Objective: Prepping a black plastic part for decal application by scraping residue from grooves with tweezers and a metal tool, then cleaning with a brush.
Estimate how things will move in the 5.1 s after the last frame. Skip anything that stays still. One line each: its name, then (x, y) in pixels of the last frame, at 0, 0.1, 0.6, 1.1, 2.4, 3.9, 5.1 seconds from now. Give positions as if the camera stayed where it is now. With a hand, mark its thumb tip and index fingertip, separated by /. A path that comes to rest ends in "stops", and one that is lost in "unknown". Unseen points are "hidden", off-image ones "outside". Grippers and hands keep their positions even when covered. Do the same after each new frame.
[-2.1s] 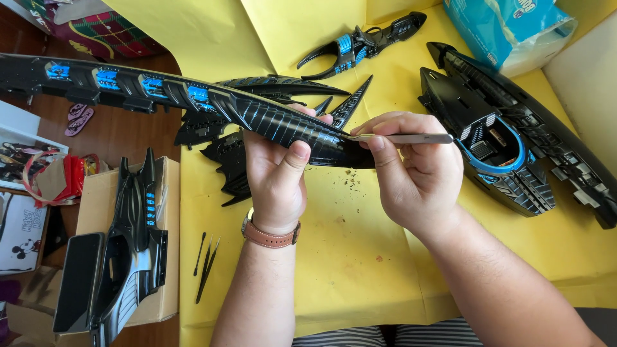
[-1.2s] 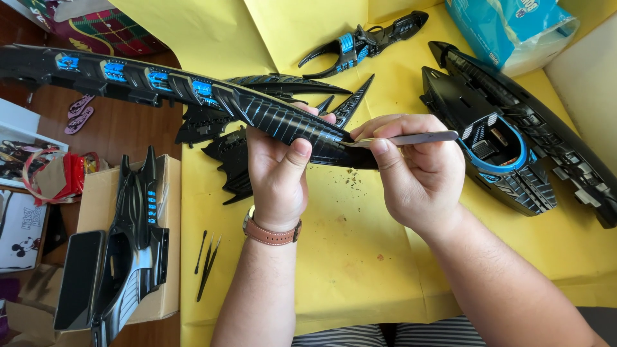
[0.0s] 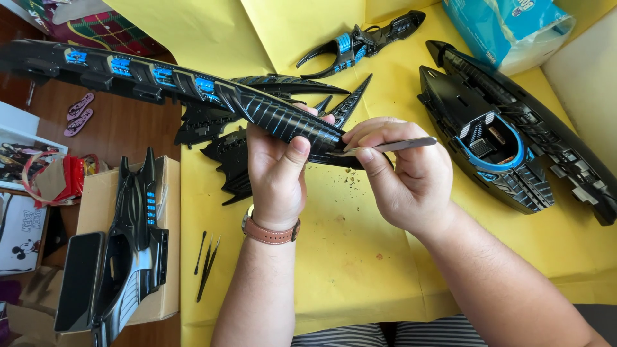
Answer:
long curved black plastic part with blue decals: (204, 93) (204, 92) (206, 92) (214, 85) (274, 101) (275, 98) (279, 99)
silver metal tweezers: (386, 147) (388, 146) (400, 136) (420, 110) (394, 114) stops
left hand: (302, 140)/(289, 111) (305, 140)/(291, 111) (306, 141)/(292, 111) (300, 133)/(288, 111) (297, 124)/(309, 118) (309, 124)/(317, 115) (299, 122)/(311, 121)
right hand: (364, 149)/(367, 147) (366, 147)/(369, 145) (378, 134)/(379, 135) (406, 108)/(407, 107) (379, 118)/(378, 119) (374, 121)/(376, 123) (381, 112)/(380, 121)

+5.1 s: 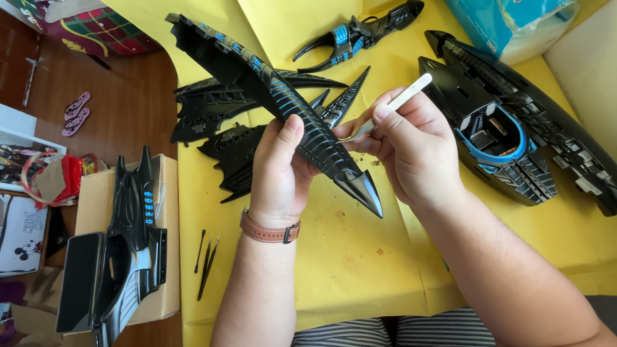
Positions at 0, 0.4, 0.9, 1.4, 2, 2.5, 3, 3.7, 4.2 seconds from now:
long curved black plastic part with blue decals: (273, 94) (270, 94) (258, 91) (263, 94) (264, 92) (263, 91) (270, 94) (274, 91) (278, 93)
silver metal tweezers: (389, 108) (391, 110) (397, 117) (391, 113) (387, 121) (392, 114) (392, 111) (390, 111) (387, 115)
left hand: (295, 117)/(307, 116) (289, 118)/(304, 113) (288, 120)/(296, 103) (290, 122)/(301, 112) (301, 122)/(308, 112) (297, 120)/(303, 112) (291, 120)/(303, 119) (299, 121)/(309, 121) (306, 123)/(314, 118)
right hand: (378, 105)/(377, 115) (377, 109)/(375, 116) (378, 117)/(381, 124) (375, 114)/(374, 118) (367, 125)/(366, 132) (376, 117)/(376, 115) (374, 113)/(378, 116) (371, 116)/(373, 118) (368, 120)/(370, 122)

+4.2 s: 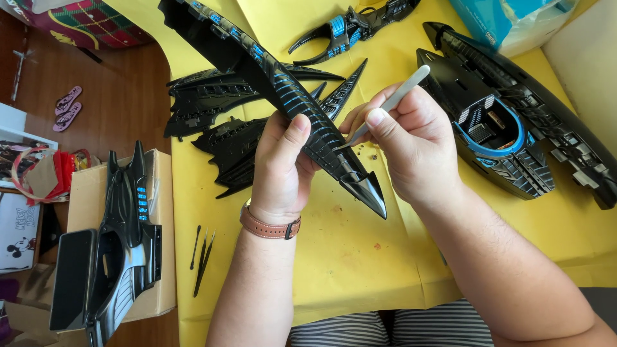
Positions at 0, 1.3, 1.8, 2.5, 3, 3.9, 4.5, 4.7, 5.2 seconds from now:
long curved black plastic part with blue decals: (275, 85) (255, 84) (251, 84) (259, 84) (261, 82) (257, 83) (260, 80) (260, 81) (254, 81)
silver metal tweezers: (387, 107) (389, 105) (394, 111) (390, 114) (382, 121) (396, 109) (386, 121) (386, 118) (393, 110)
left hand: (303, 116)/(311, 111) (279, 111)/(293, 108) (279, 112)/(291, 104) (287, 115)/(298, 105) (297, 116)/(302, 106) (284, 113)/(301, 109) (293, 115)/(302, 103) (294, 114)/(300, 103) (288, 112)/(300, 106)
right hand: (367, 113)/(369, 115) (374, 107)/(375, 109) (376, 111)/(378, 115) (370, 117)/(370, 122) (363, 128)/(357, 134) (379, 109)/(377, 119) (366, 128)/(363, 135) (365, 125)/(359, 132) (374, 110)/(372, 123)

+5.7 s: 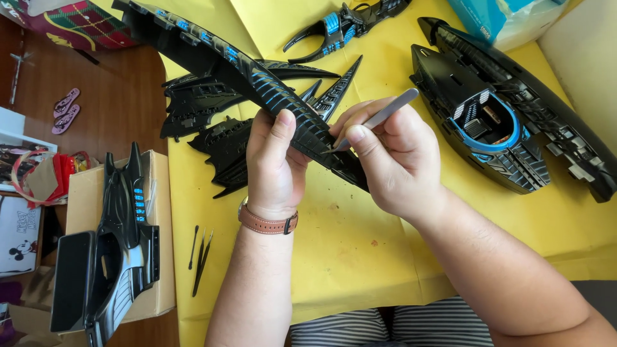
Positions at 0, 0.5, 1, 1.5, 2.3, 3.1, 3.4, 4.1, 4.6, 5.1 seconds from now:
long curved black plastic part with blue decals: (248, 79) (247, 79) (249, 78) (247, 77) (234, 80) (239, 81) (241, 78) (242, 80) (243, 82) (247, 78)
silver metal tweezers: (374, 120) (387, 107) (372, 122) (383, 112) (383, 104) (380, 112) (370, 125) (387, 105) (384, 107) (368, 127)
left hand: (286, 112)/(294, 103) (284, 111)/(295, 102) (287, 112)/(292, 102) (284, 112)/(291, 94) (268, 108)/(279, 102) (276, 110)/(287, 100) (279, 110)/(288, 98) (274, 108)/(288, 106) (275, 109)/(291, 108) (280, 110)/(291, 102)
right hand: (356, 125)/(348, 136) (370, 106)/(370, 116) (353, 127)/(344, 141) (362, 113)/(355, 122) (366, 106)/(363, 116) (360, 116)/(355, 129) (352, 131)/(342, 144) (372, 104)/(368, 117) (366, 107)/(359, 122) (349, 134)/(342, 142)

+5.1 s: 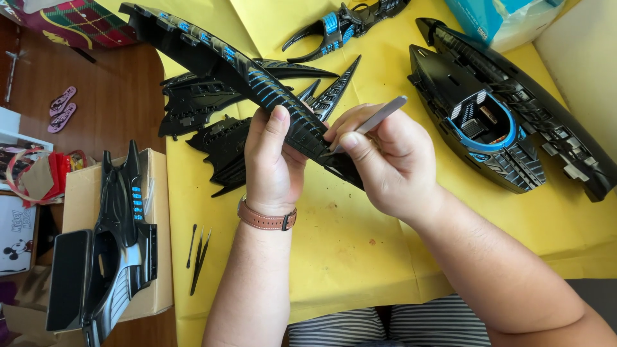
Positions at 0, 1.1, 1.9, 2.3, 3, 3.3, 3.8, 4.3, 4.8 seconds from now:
long curved black plastic part with blue decals: (246, 77) (238, 78) (230, 78) (222, 77) (183, 74) (159, 90) (165, 79) (189, 61) (206, 44)
silver metal tweezers: (366, 126) (388, 106) (378, 111) (384, 113) (375, 109) (375, 102) (376, 92) (351, 110) (355, 89)
left hand: (279, 109)/(290, 101) (271, 106)/(282, 97) (274, 107)/(277, 93) (273, 108)/(270, 90) (265, 114)/(247, 95) (281, 117)/(228, 94) (289, 120)/(242, 96) (275, 111)/(246, 81) (294, 117)/(259, 78)
right hand: (347, 133)/(341, 141) (370, 106)/(360, 121) (360, 114)/(355, 119) (366, 113)/(355, 121) (354, 116)/(346, 116) (329, 134)/(325, 126) (368, 92)/(363, 101) (331, 108)/(324, 115) (351, 98)/(349, 102)

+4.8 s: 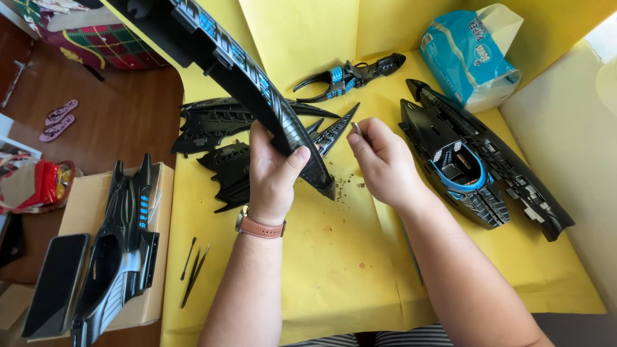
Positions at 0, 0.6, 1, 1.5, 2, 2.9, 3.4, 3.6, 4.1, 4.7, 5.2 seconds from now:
long curved black plastic part with blue decals: (246, 82) (233, 73) (227, 66) (234, 68) (246, 62) (240, 70) (239, 68) (233, 67) (231, 73) (210, 81) (217, 91)
silver metal tweezers: (358, 130) hidden hidden hidden hidden hidden hidden hidden (401, 250) stops
green-handled brush with yellow bristles: (410, 247) (410, 247) (388, 221) (399, 233) (319, 222) (342, 207) (334, 236) (336, 230) (330, 239) (365, 230) (391, 280)
left hand: (308, 147)/(282, 112) (290, 139)/(264, 105) (284, 139)/(263, 106) (294, 146)/(273, 111) (306, 151)/(283, 112) (274, 133)/(276, 113) (275, 135)/(279, 117) (275, 134)/(280, 117) (269, 132)/(273, 113) (260, 134)/(262, 113) (256, 127)/(257, 122)
right hand: (354, 137)/(352, 140) (404, 213)/(407, 205) (400, 224)/(401, 205) (400, 201)/(407, 175) (313, 165)/(308, 156) (333, 163)/(327, 154) (322, 187)/(318, 178) (326, 189)/(323, 180) (317, 205)/(314, 195) (359, 184)/(358, 172) (396, 248)/(382, 231)

